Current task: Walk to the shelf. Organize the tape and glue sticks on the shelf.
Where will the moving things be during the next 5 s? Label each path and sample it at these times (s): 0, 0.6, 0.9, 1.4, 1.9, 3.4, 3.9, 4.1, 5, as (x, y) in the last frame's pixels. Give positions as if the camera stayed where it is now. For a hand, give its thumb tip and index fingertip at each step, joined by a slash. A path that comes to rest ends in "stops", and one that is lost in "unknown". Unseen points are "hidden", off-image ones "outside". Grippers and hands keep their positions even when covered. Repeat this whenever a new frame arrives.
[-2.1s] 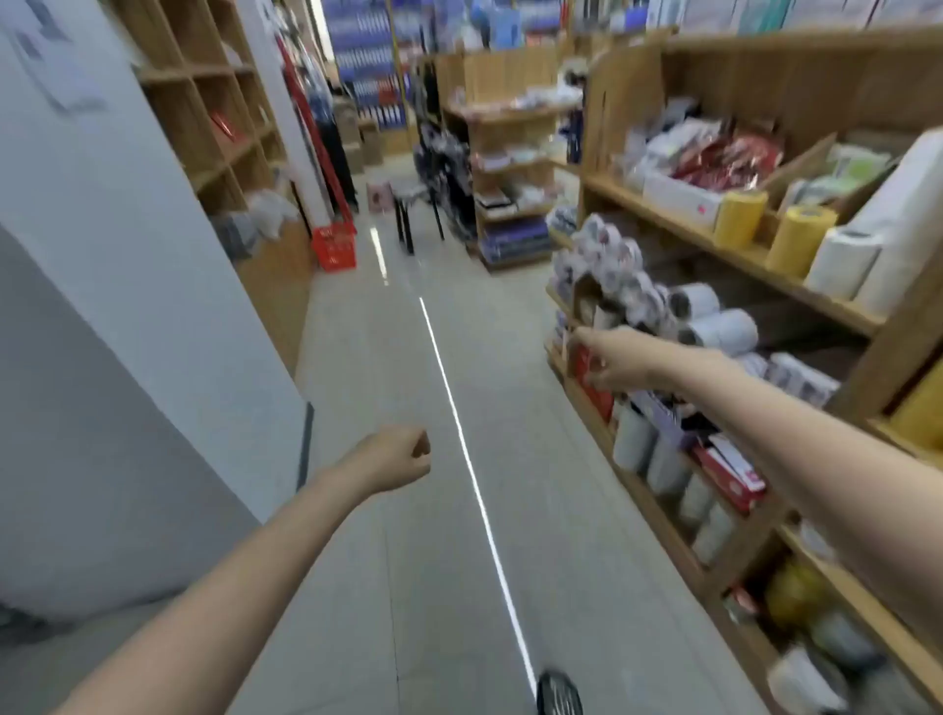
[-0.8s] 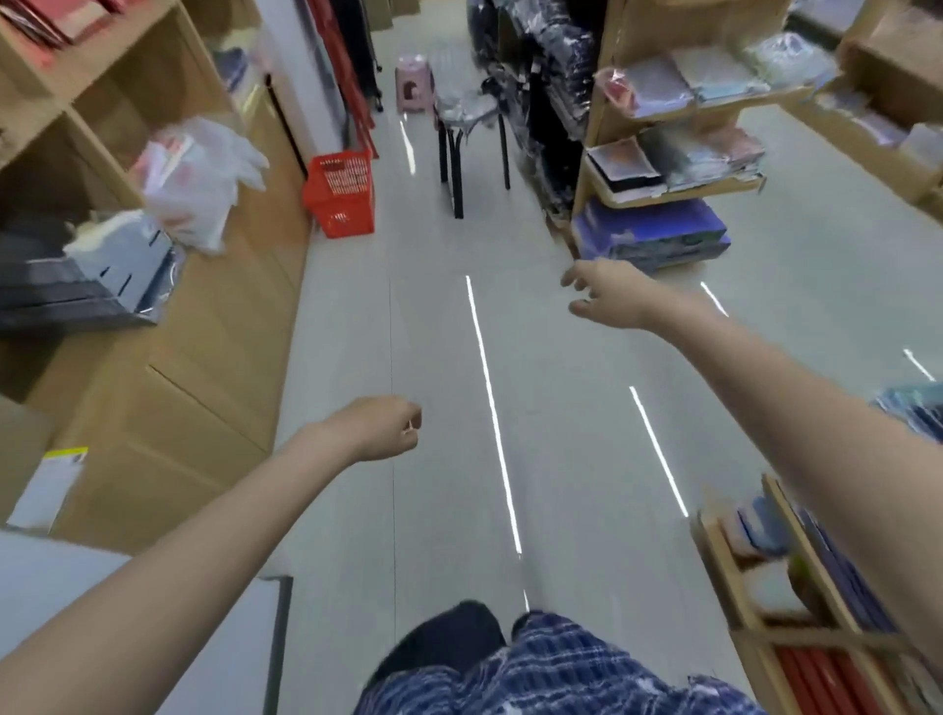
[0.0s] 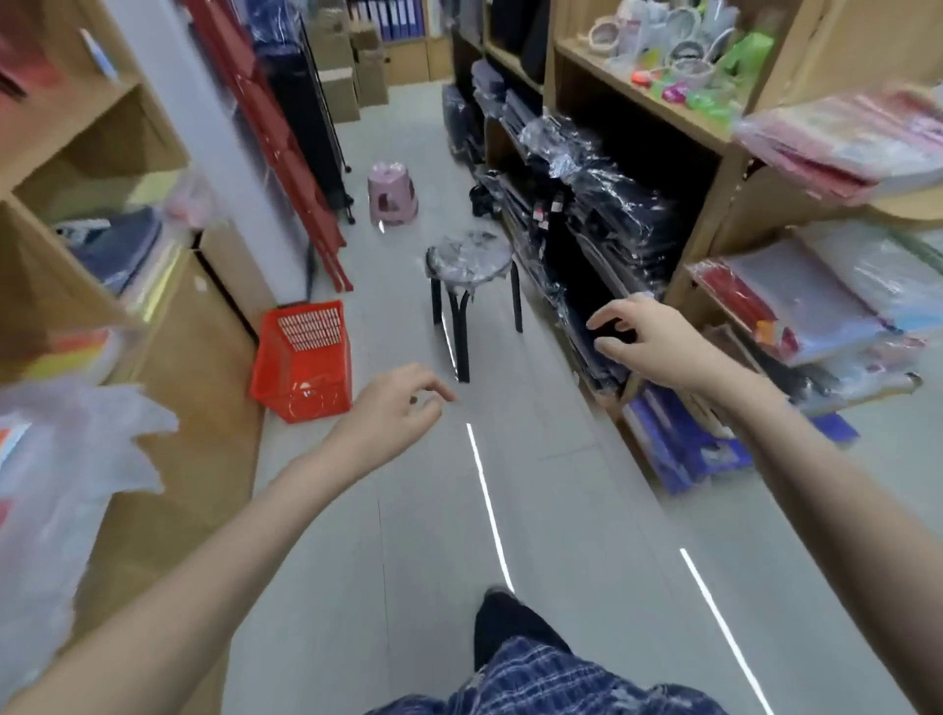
white tape roll: hidden (600, 36) (600, 36) (600, 36) (601, 32) (607, 44) (592, 25) (589, 18) (590, 39)
wide white tape roll: hidden hidden hidden hidden hidden hidden (635, 48) (634, 44) outside
left hand: (430, 401)/(453, 405) (375, 145)/(384, 150) (430, 86)/(437, 93) (527, 38)/(534, 40) (589, 31)/(602, 25) (590, 48)/(605, 38) (574, 29)/(577, 31) (576, 26)/(574, 23) (578, 41)/(586, 24)
right hand: (597, 338)/(588, 323) (466, 127)/(464, 125) (507, 78)/(505, 77) (580, 29)/(581, 28) (611, 13)/(616, 16) (613, 29)/outside (596, 35)/(599, 17) (595, 38)/(602, 28) (603, 5)/(606, 2)

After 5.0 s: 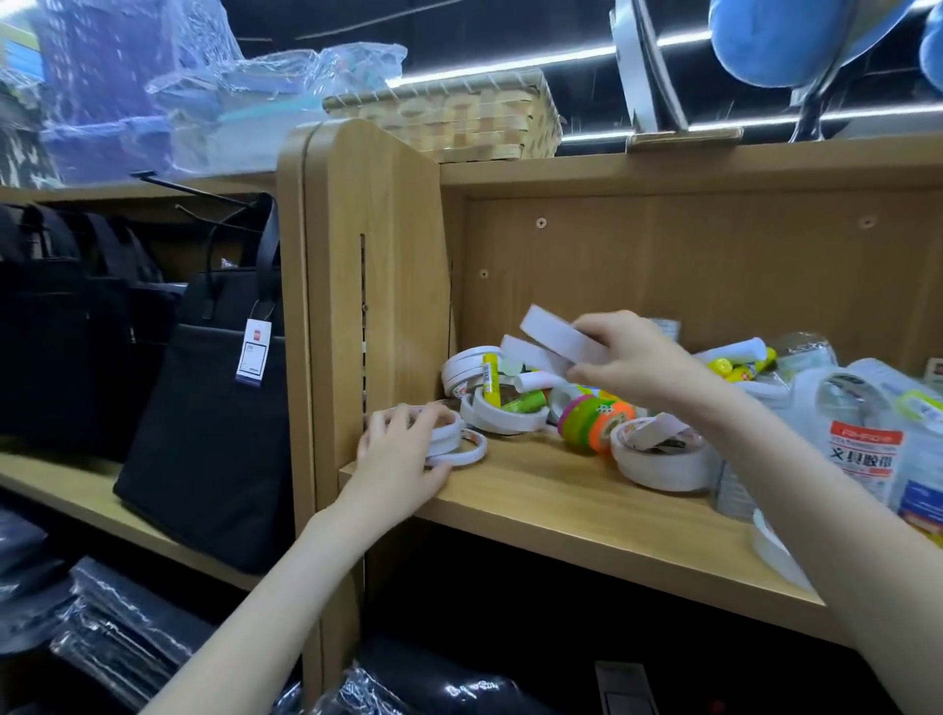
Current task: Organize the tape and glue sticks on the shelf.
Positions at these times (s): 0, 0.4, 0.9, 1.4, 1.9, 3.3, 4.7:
wide white tape roll: (564, 336) (438, 385) (445, 391) (445, 389) (428, 387) stops
bunch of green, yellow and white glue sticks: (508, 389) (508, 389) (494, 375) (516, 373) (588, 287) outside outside
left hand: (447, 454)/(450, 407) (454, 446)/(425, 356) (483, 446)/(469, 406) (484, 443)/(472, 397) (517, 362)/(507, 337) outside outside
right hand: (567, 368)/(568, 360) (491, 379)/(473, 364) (526, 380)/(480, 355) (531, 382)/(506, 371) (586, 316)/(578, 284) outside outside

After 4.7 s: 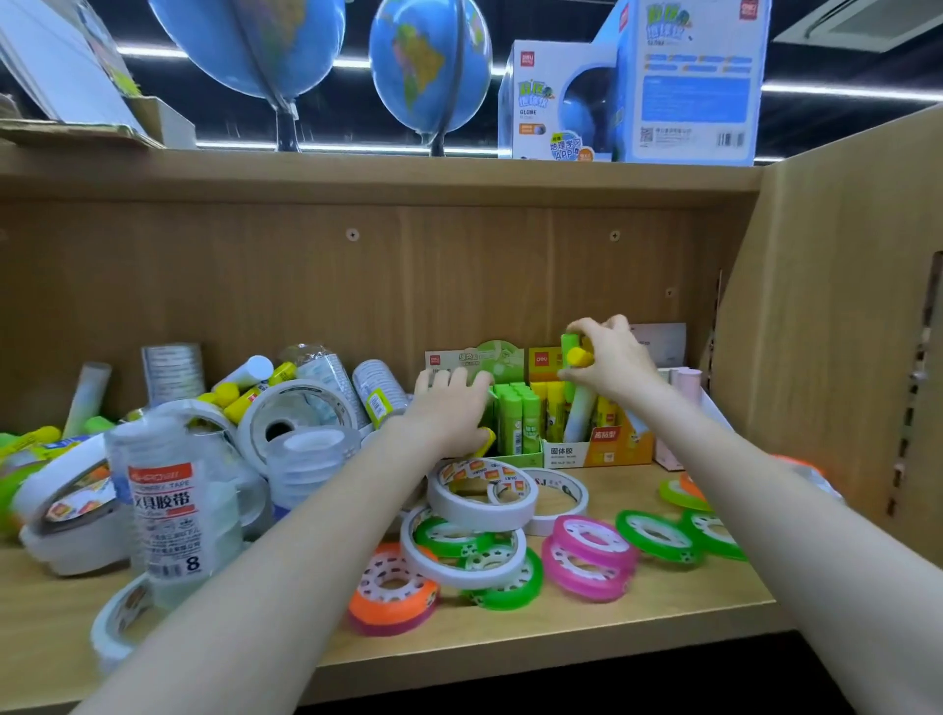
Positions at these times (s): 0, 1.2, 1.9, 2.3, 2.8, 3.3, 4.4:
bunch of green, yellow and white glue sticks: (579, 377) (571, 397) (582, 410) stops
yellow and white glue stick: (480, 442) hidden hidden hidden (479, 478) stops
thin white tape roll: (463, 548) (463, 548) (463, 548) (463, 548) (479, 541) (291, 305) outside
pair of white tape rolls: (483, 492) (483, 492) (483, 492) (496, 493) (555, 476) (464, 307) outside
left hand: (489, 427)/(488, 374) (508, 440)/(507, 379) (515, 436)/(508, 403) (444, 475)/(448, 464) (456, 552)/(458, 544) (281, 365)/(294, 369) outside
right hand: (555, 372)/(568, 337) (541, 407)/(544, 374) (583, 405)/(574, 359) (508, 510)/(490, 503) (583, 501)/(585, 509) (475, 346)/(475, 351) outside

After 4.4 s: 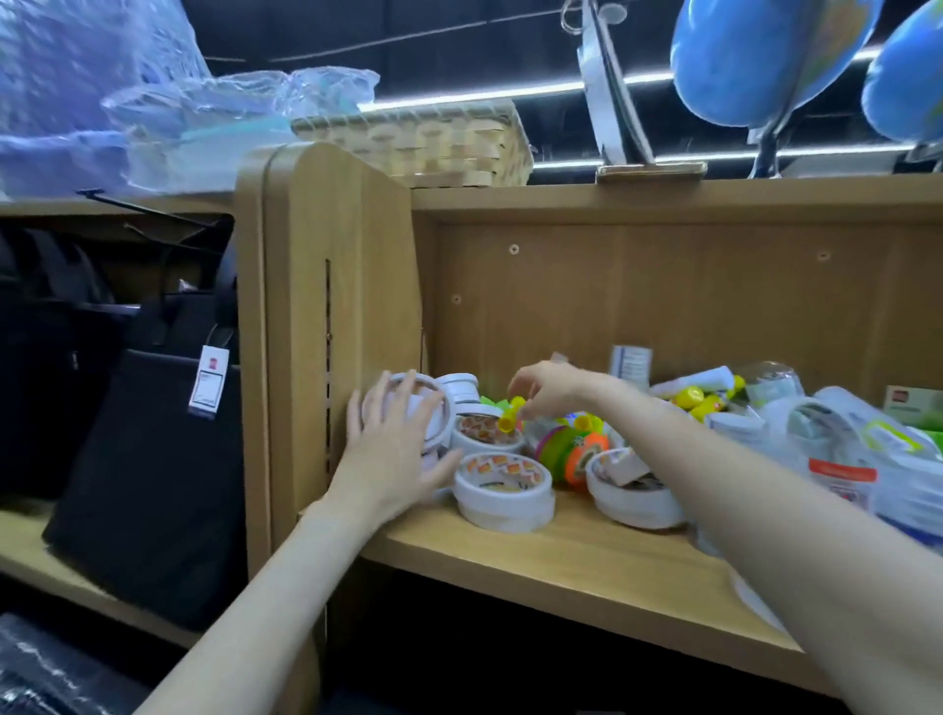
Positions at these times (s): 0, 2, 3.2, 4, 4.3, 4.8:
thin white tape roll: (413, 411) (429, 390) stops
yellow and green glue sticks: (513, 413) outside outside stops
white tape roll: hidden hidden hidden (648, 457) (614, 418) (473, 431)
stacked white tape rolls: (639, 491) (639, 491) (639, 491) (639, 491) (639, 491) (617, 496)
left hand: (460, 446)/(441, 387) (721, 415)/(697, 416) (714, 391)/(726, 415) (673, 497)/(654, 452) (620, 453)/(622, 450) (444, 453)/(476, 422)
right hand: (513, 414)/(508, 392) outside outside/(939, 388) (811, 431)/(780, 408) (721, 436)/(703, 405) (637, 498)/(600, 485)

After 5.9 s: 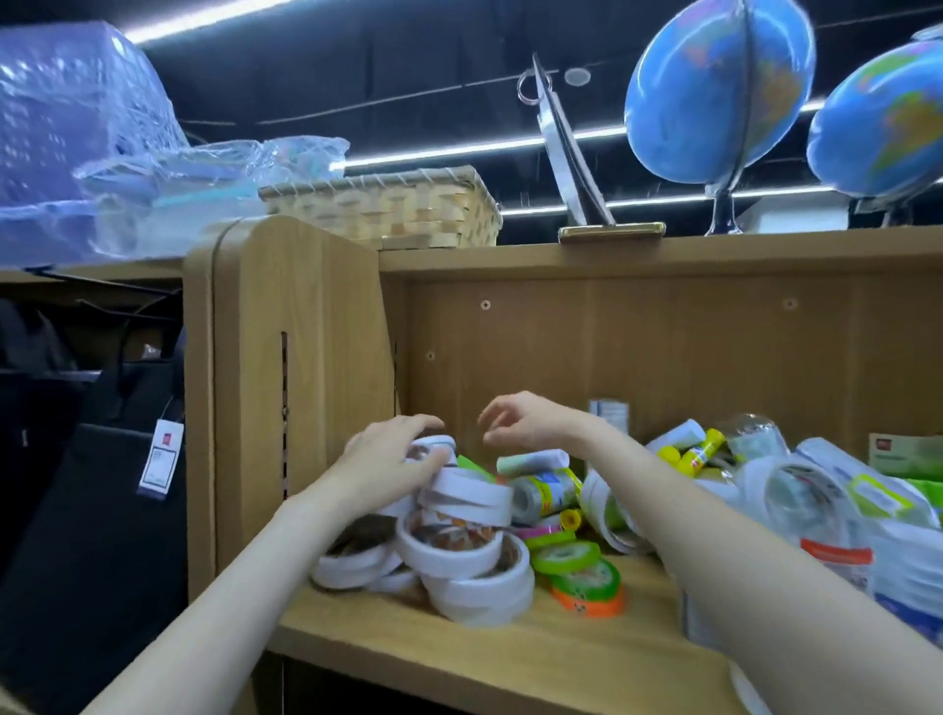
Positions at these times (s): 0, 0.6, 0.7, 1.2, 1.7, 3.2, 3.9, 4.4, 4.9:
two green glue sticks: (508, 466) (505, 461) (511, 461) (515, 457) (680, 376) outside outside outside outside
white and yellow glue sticks: (687, 444) (687, 444) (687, 444) (687, 444) (687, 444) (687, 444) (687, 444) (687, 444) (655, 464)
left hand: (455, 440)/(448, 421) (455, 464)/(453, 433) (449, 457)/(451, 430) (468, 460)/(473, 460) (532, 429)/(545, 424) (777, 478)/(764, 499) (756, 472)/(752, 505) (658, 434)/(658, 435) (571, 464)/(585, 445)
right hand: (482, 437)/(474, 425) (492, 460)/(470, 447) (502, 466)/(490, 455) (531, 454)/(520, 443) (680, 364)/(694, 354) outside outside (844, 451)/(827, 419) (663, 483)/(628, 472)

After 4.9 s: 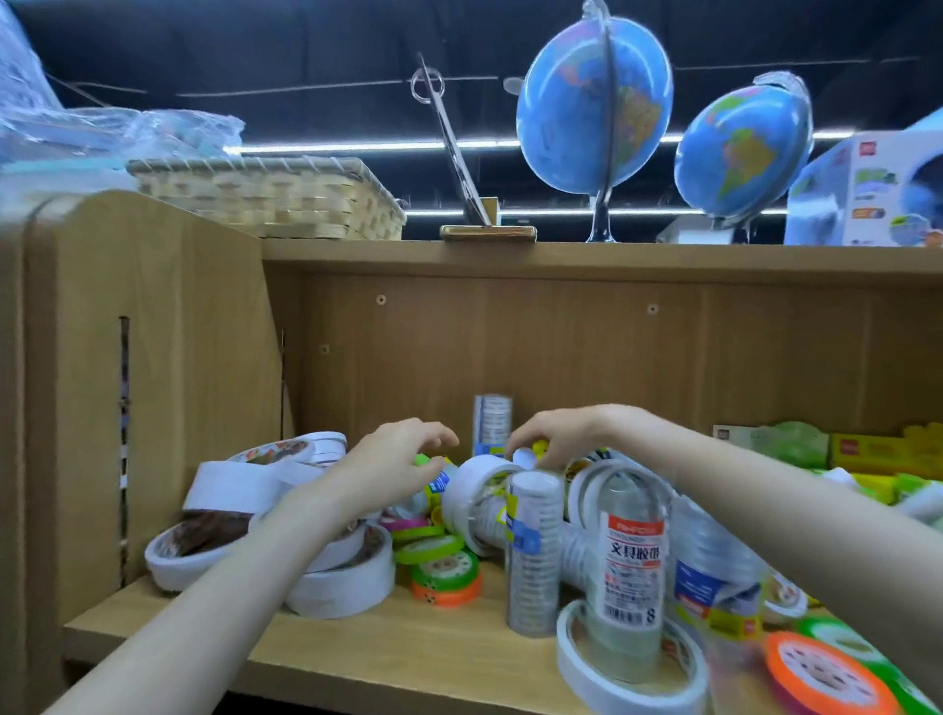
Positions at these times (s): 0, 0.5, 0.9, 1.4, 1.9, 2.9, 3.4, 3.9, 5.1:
white and yellow glue sticks: (529, 456) (531, 421) (529, 434) (532, 439) (532, 439) (729, 377) outside outside outside
yellow and green glue sticks: hidden hidden (442, 451) (431, 462) (439, 470) (579, 351) (908, 495) outside outside
left hand: (440, 456)/(459, 438) (438, 452)/(455, 435) (422, 445)/(444, 444) (420, 469)/(428, 455) (427, 476)/(432, 467) (555, 358)/(565, 354) (863, 485)/(868, 479) outside/(906, 581) outside/(940, 697)
right hand: (533, 473)/(506, 464) (539, 399)/(522, 396) (539, 415)/(519, 418) (543, 419)/(522, 423) (542, 421)/(522, 425) (759, 357)/(732, 346) outside outside outside

